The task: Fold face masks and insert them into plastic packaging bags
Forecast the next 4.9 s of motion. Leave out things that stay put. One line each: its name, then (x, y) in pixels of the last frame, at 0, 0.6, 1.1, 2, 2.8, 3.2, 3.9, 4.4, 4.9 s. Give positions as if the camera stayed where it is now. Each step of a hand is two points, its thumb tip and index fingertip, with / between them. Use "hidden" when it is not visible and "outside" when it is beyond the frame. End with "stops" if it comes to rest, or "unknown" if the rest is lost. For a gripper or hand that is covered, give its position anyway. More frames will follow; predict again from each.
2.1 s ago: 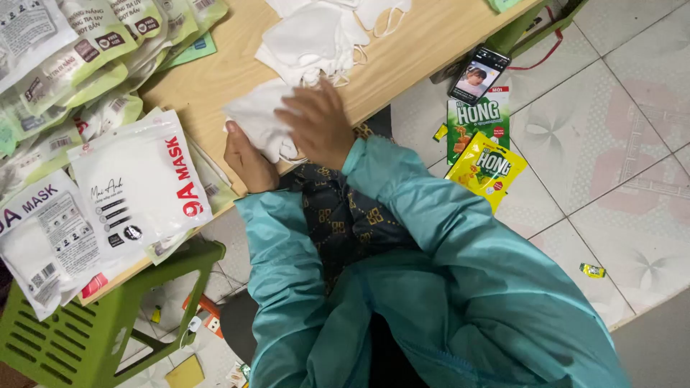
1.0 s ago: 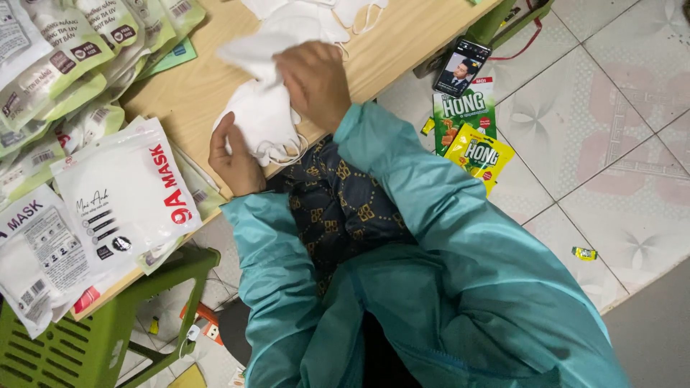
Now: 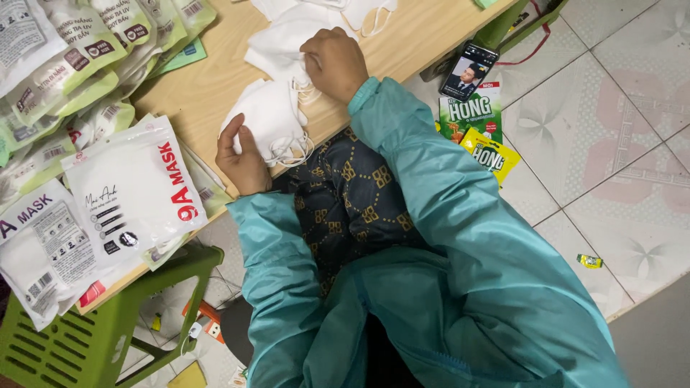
white face mask: (286, 45) (293, 26) (259, 113) hidden hidden hidden hidden hidden hidden
white face mask: hidden hidden (293, 47) (260, 85) hidden hidden hidden hidden hidden
white face mask: hidden hidden hidden hidden (285, 44) (254, 58) hidden hidden hidden
white face mask: hidden hidden hidden hidden hidden hidden (295, 43) (282, 41) (264, 99)
left hand: (243, 128)/(240, 117) (241, 128)/(240, 119) (238, 123)/(237, 118) (224, 124)/(242, 116) (240, 127)/(236, 115) (233, 122)/(235, 114) (238, 127)/(234, 117) (238, 127)/(234, 116) (236, 125)/(226, 115)
right hand: (310, 58)/(301, 51) (312, 52)/(307, 45) (277, 135)/(272, 129) (278, 96)/(278, 104) (312, 65)/(306, 57) (289, 67)/(280, 56) (322, 50)/(316, 26) (312, 42)/(304, 39) (282, 82)/(278, 76)

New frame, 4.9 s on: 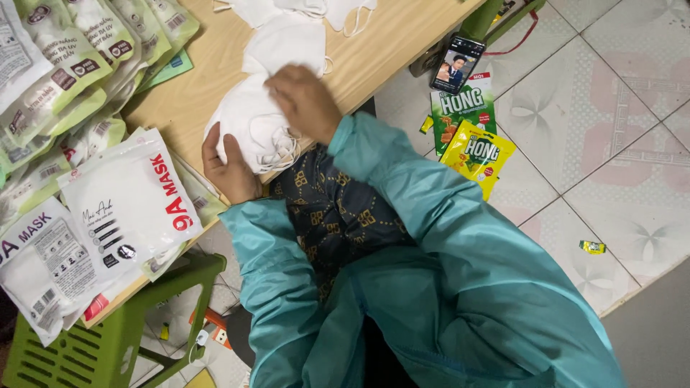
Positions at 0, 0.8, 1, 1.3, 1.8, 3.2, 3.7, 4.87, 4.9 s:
stack of white face masks: (251, 125) (256, 129) (254, 126) (263, 131) (239, 120) (249, 113) (255, 93) (280, 68) (278, 70)
white face mask: (286, 45) (247, 74) (251, 112) hidden hidden hidden hidden hidden hidden
left hand: (228, 135)/(217, 127) (224, 134)/(228, 125) (236, 135)/(224, 130) (237, 135)/(224, 126) (227, 135)/(199, 114) (263, 130)/(242, 113) (283, 112)/(211, 84) (295, 94)/(255, 69) (301, 97)/(246, 66)
right hand: (270, 90)/(265, 84) (269, 78)/(268, 79) (271, 124)/(261, 119) (296, 135)/(280, 74) (270, 128)/(269, 103) (266, 130)/(257, 86) (259, 113)/(247, 85) (298, 87)/(295, 60) (297, 91)/(283, 62)

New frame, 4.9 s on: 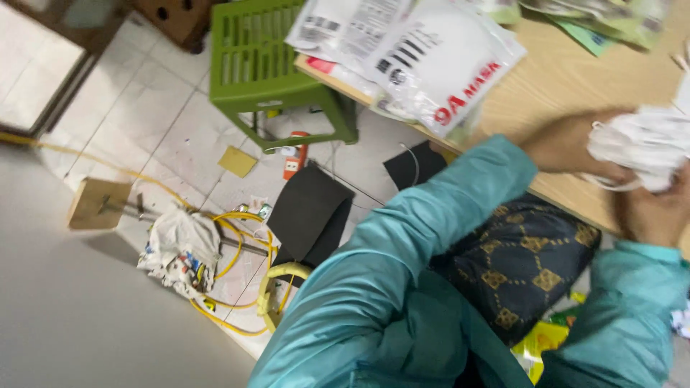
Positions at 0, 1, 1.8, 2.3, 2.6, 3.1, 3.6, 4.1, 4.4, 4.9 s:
stack of white face masks: (645, 145) (604, 142) (611, 148) (619, 147) (616, 146) (618, 149) (621, 149) (628, 149) (618, 149) (621, 149)
left hand: (624, 181)/(635, 110) (609, 126)/(619, 114) (631, 130)/(639, 117) (620, 129)/(627, 117) (617, 127)/(624, 115) (623, 130)/(630, 117) (626, 131)/(634, 117) (622, 130)/(630, 116) (617, 131)/(624, 116) (615, 129)/(623, 115)
right hand: (617, 169)/(656, 146) (626, 168)/(638, 154) (640, 172)/(646, 158) (645, 172)/(645, 154) (641, 174)/(653, 157) (648, 175)/(651, 155) (649, 174)/(652, 156) (660, 170)/outside (647, 175)/(655, 156) (653, 172)/(660, 151)

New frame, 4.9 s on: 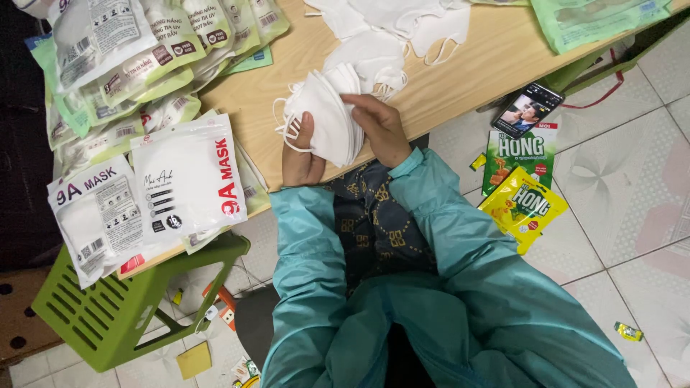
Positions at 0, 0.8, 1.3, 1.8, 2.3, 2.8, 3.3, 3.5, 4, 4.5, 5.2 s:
stack of white face masks: (328, 113) (326, 113) (326, 113) (328, 112) (322, 110) (313, 125) (280, 118) (276, 119) (282, 119) (278, 122) (307, 134)
green Bao An 9A mask bag: hidden hidden hidden hidden hidden hidden hidden hidden hidden (501, 48) (355, 70)
left hand: (308, 111)/(306, 95) (308, 109)/(306, 93) (308, 110)/(305, 94) (310, 111)/(306, 94) (317, 109)/(299, 96) (318, 144)/(248, 103) (293, 135)/(274, 136) (289, 135)/(283, 149) (296, 138)/(289, 133) (293, 139)/(292, 145) (323, 155)/(309, 159)
right hand: (356, 107)/(343, 93) (352, 113)/(343, 94) (352, 112)/(344, 93) (356, 107)/(346, 90) (340, 122)/(351, 77) (332, 130)/(337, 101) (475, 81)/(466, 87) (565, 70)/(552, 55) (590, 65)/(582, 44) (489, 52)/(494, 19) (328, 150)/(326, 122)

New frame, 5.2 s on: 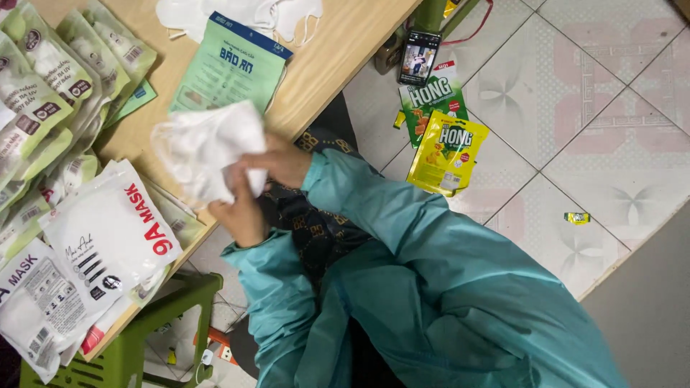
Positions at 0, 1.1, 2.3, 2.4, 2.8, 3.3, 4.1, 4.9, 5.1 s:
stack of white face masks: (210, 151) (317, 18) (245, 127) (240, 124) (260, 122) (252, 132) (236, 160) hidden hidden
green Bao An 9A mask bag: (229, 73) (206, 100) (185, 131) (176, 135) (176, 126) (189, 120) (260, 152) (213, 178) (92, 237)
left hand: (234, 164)/(226, 174) (241, 109)/(210, 98) (220, 134)/(218, 131) (225, 133)/(220, 129) (239, 131)/(233, 118) (239, 133)/(232, 116) (196, 211)/(175, 191) (213, 215)/(199, 209) (140, 272)/(101, 284)
right hand: (234, 158)/(224, 133) (329, 12)/outside (254, 122)/(237, 91) (254, 120)/(232, 91) (245, 135)/(251, 113) (242, 144)/(246, 134) (268, 140)/(262, 122) (269, 143)/(264, 127) (277, 130)/(274, 122)

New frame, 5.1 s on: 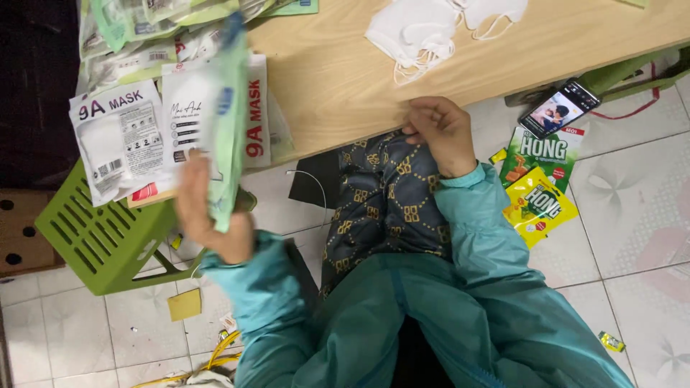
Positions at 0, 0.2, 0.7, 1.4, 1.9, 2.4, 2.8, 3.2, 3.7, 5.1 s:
green Bao An 9A mask bag: (224, 121) (155, 104) (167, 109) stops
white face mask: hidden hidden (400, 31) (413, 24) (351, 58) (347, 66) (347, 68) (355, 70) (353, 71) (353, 81)
white face mask: hidden hidden hidden hidden (417, 17) (407, 20) (405, 21) (414, 17) (407, 19) (363, 55)
left hand: (240, 173)/(206, 165) (180, 173)/(161, 130) (229, 165)/(194, 112) (354, 60)/(358, 59) (334, 74)/(309, 61) (328, 82)/(317, 64) (328, 78)/(320, 63) (327, 70)/(331, 63) stops
right hand: (411, 113)/(412, 104) (415, 108)/(418, 100) (414, 53)/(416, 37) (438, 36)/(436, 30) (410, 49)/(411, 29) (397, 52)/(412, 29) (411, 36)/(411, 34) (394, 55)/(402, 41) (399, 53)/(407, 40) (389, 55)/(389, 39)

